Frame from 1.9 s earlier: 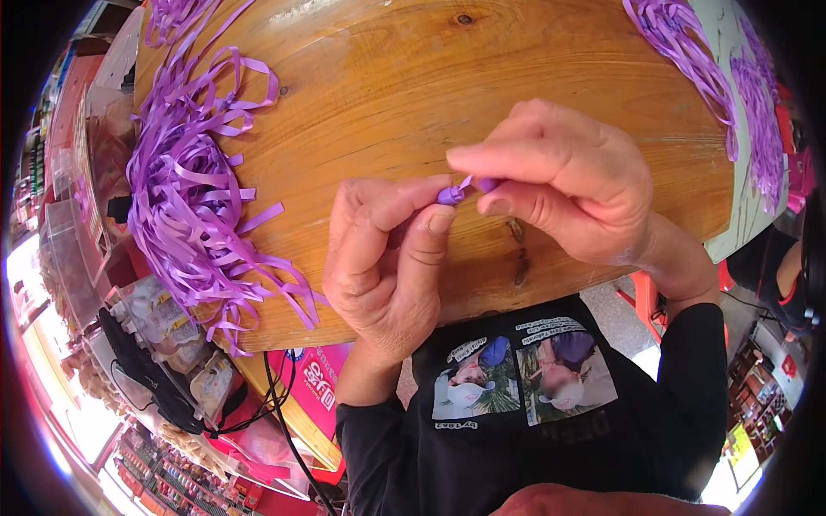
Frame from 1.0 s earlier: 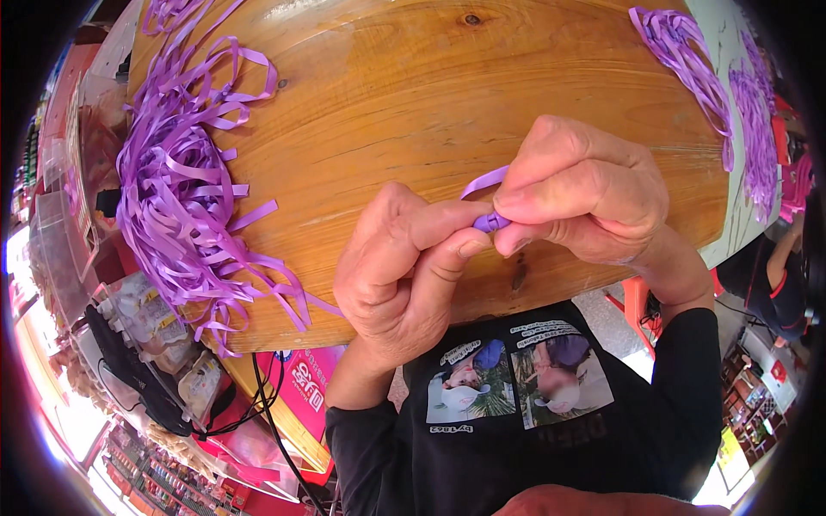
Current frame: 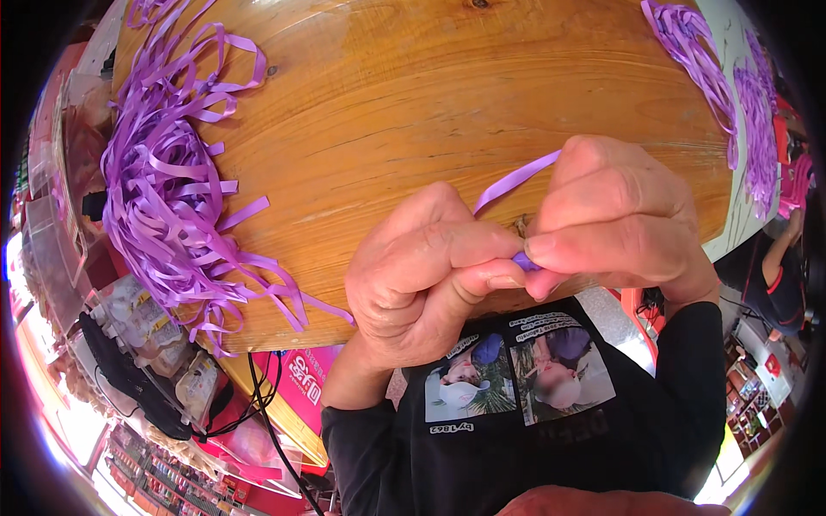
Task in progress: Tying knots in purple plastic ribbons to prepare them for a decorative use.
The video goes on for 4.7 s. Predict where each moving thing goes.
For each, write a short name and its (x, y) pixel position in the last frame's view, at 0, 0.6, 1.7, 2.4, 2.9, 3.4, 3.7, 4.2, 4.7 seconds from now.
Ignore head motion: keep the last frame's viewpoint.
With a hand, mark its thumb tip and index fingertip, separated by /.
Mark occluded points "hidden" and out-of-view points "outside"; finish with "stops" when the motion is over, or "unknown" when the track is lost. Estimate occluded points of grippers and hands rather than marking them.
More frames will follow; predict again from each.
purple plastic ribbon: (524, 259) (508, 248) (761, 109) hidden hidden hidden hidden hidden hidden
left hand: (523, 279)/(518, 249) (513, 270)/(505, 244) (448, 201)/(451, 192) (454, 201)/(459, 195) (449, 204)/(450, 199) (435, 194)/(436, 183) (459, 204)/(441, 178) (549, 196)/(535, 174) (512, 185)/(500, 170)
right hand: (529, 295)/(543, 259) (518, 274)/(530, 242) unknown

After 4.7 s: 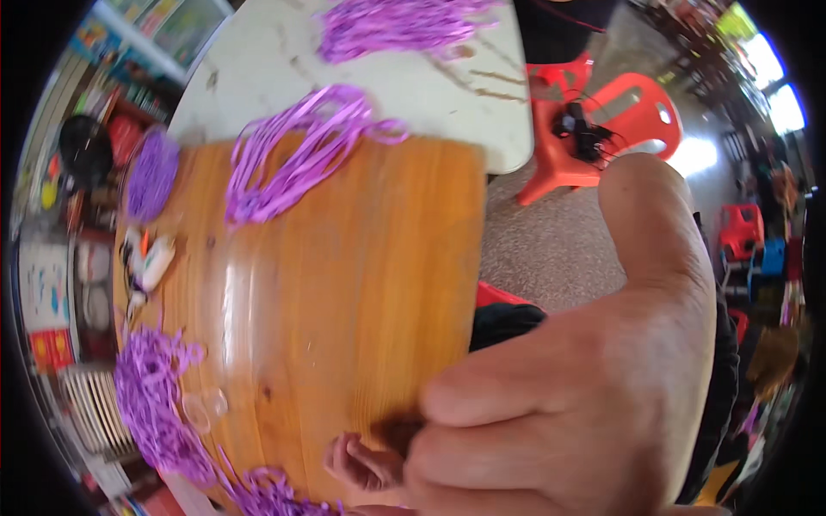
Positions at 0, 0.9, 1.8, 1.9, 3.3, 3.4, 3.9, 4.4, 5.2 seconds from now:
purple plastic ribbon: hidden hidden (265, 480) (265, 478) (315, 476) (315, 492) (313, 486) (310, 486) (302, 479)
left hand: (350, 441)/(345, 437) (420, 416)/(398, 412) (416, 393)/(401, 388) (416, 393)/(401, 387) (322, 481)/(316, 483) (318, 495)/(314, 497) (318, 432)/(291, 428) (323, 429)/(323, 424) (331, 426)/(330, 426)
right hand: (426, 496)/(423, 475) (308, 501)/(303, 503) (270, 469)/(264, 470) (271, 467)/(264, 468) (303, 455)/(288, 447) (301, 422)/(293, 418) (314, 425)/(301, 431) (297, 399)/(282, 398) (349, 415)/(338, 423)

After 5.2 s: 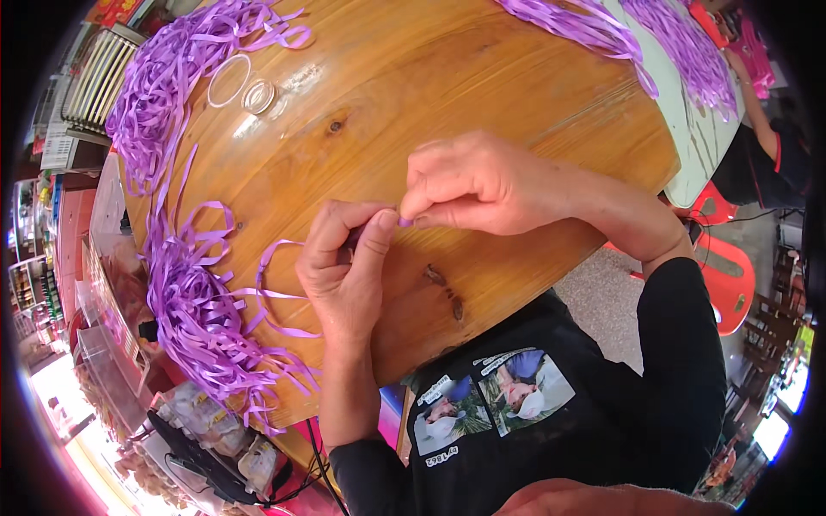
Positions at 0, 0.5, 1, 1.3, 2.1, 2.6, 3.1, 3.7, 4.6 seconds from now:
purple plastic ribbon: (277, 246) (278, 264) (283, 257) (290, 257) (294, 255) (300, 263) (299, 262) (302, 263) (303, 269)
left hand: (387, 216)/(384, 215) (370, 216)/(359, 204) (388, 203)/(381, 187) (398, 206)/(388, 190) (392, 208)/(391, 198) (395, 208)/(393, 197) (377, 198)/(377, 190) (374, 200)/(376, 188) (381, 201)/(378, 194)
right hand: (431, 221)/(411, 217) (426, 201)/(392, 197) (414, 203)/(383, 193) (413, 197)/(382, 183) (422, 195)/(392, 188) (416, 197)/(405, 190) (413, 195)/(400, 187) (411, 196)/(391, 187) (422, 197)/(405, 182)

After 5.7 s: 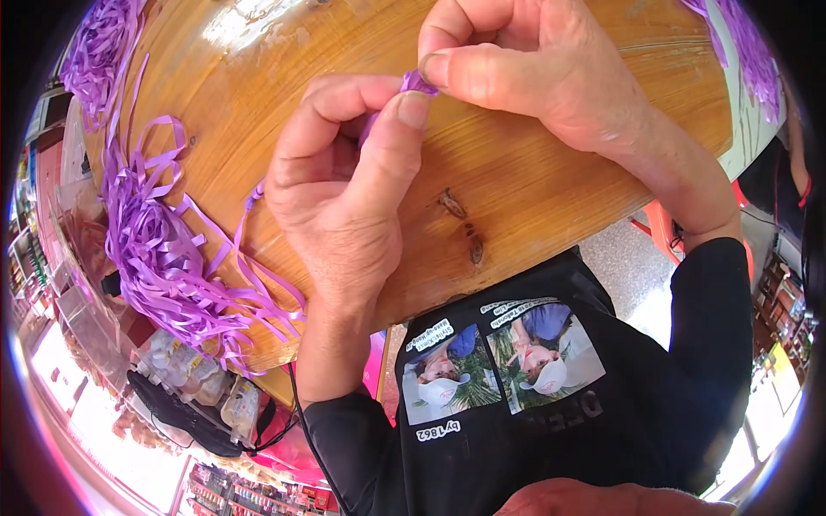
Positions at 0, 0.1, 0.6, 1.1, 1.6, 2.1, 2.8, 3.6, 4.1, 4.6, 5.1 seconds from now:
purple plastic ribbon: (257, 193) (265, 200) (260, 194) (267, 192) (270, 190) (260, 195) (272, 187) (272, 182) (280, 166) (283, 167) (274, 159)
left hand: (415, 107)/(398, 85) (408, 109)/(393, 85) (397, 98)/(392, 82) (412, 101)/(401, 88) (403, 119)/(398, 93) (387, 116)/(387, 89) (408, 120)/(408, 99) (394, 110)/(399, 87) (417, 118)/(416, 93) (434, 128)/(421, 103) (421, 116)/(422, 106)
right hand: (451, 101)/(436, 80) (442, 72)/(438, 74) (449, 88)/(421, 69) (480, 68)/(458, 38) (469, 86)/(448, 64) (462, 91)/(437, 66) (456, 99)/(440, 81) (449, 100)/(450, 81) (458, 95)/(446, 80) (469, 99)/(477, 81) (461, 100)/(442, 76)

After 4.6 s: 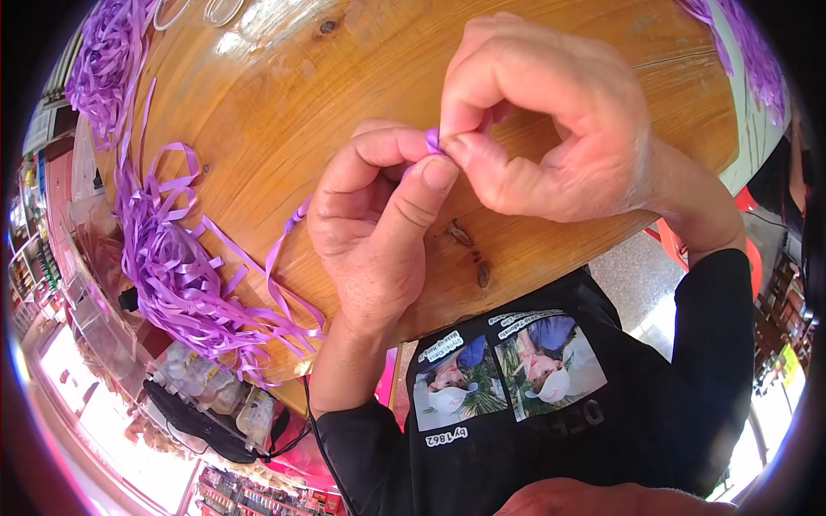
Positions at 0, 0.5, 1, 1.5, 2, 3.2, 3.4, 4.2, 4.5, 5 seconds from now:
purple plastic ribbon: (298, 214) (289, 203) (233, 133) (181, 161) (247, 135) (217, 250) (217, 246) (208, 276) (206, 265) (259, 170)
left hand: (440, 170)/(427, 146) (428, 159)/(428, 147) (234, 147)/(234, 140) (187, 178)/(182, 162) (258, 150)/(242, 142) (278, 137)/(273, 120) (296, 135)/(281, 116) (248, 157)/(251, 136) (299, 146)/(298, 120) (281, 144)/(271, 141)
right hand: (472, 146)/(480, 130) (465, 142)/(446, 125) (367, 64)/(328, 21) (324, 134)/(273, 59) (297, 106)/(247, 82) (333, 113)/(271, 116) (336, 109)/(288, 110) (315, 196)/(245, 205) (257, 138)/(198, 174) (388, 68)/(344, 62)

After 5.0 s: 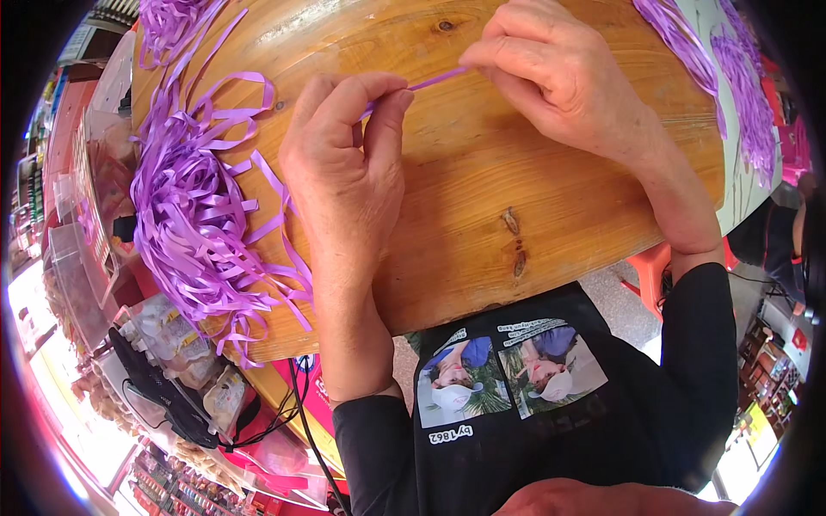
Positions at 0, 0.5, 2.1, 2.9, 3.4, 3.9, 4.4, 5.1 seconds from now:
purple plastic ribbon: (368, 110) (303, 177) (317, 173) (318, 190) (333, 189) (331, 188) (332, 185) (332, 181)
left hand: (397, 95)/(392, 89) (423, 83)/(415, 71) (445, 97)/(445, 90) (451, 94)/(439, 83) (427, 93)/(433, 77) (431, 97)/(432, 77) (442, 98)/(446, 82) (458, 105)/(447, 83)
right hand: (504, 70)/(478, 53) (497, 92)/(455, 60) (482, 77)/(467, 81) (493, 91)/(490, 76) (476, 81)/(466, 83) (501, 81)/(490, 56) (515, 90)/(508, 74) (505, 84)/(507, 85)

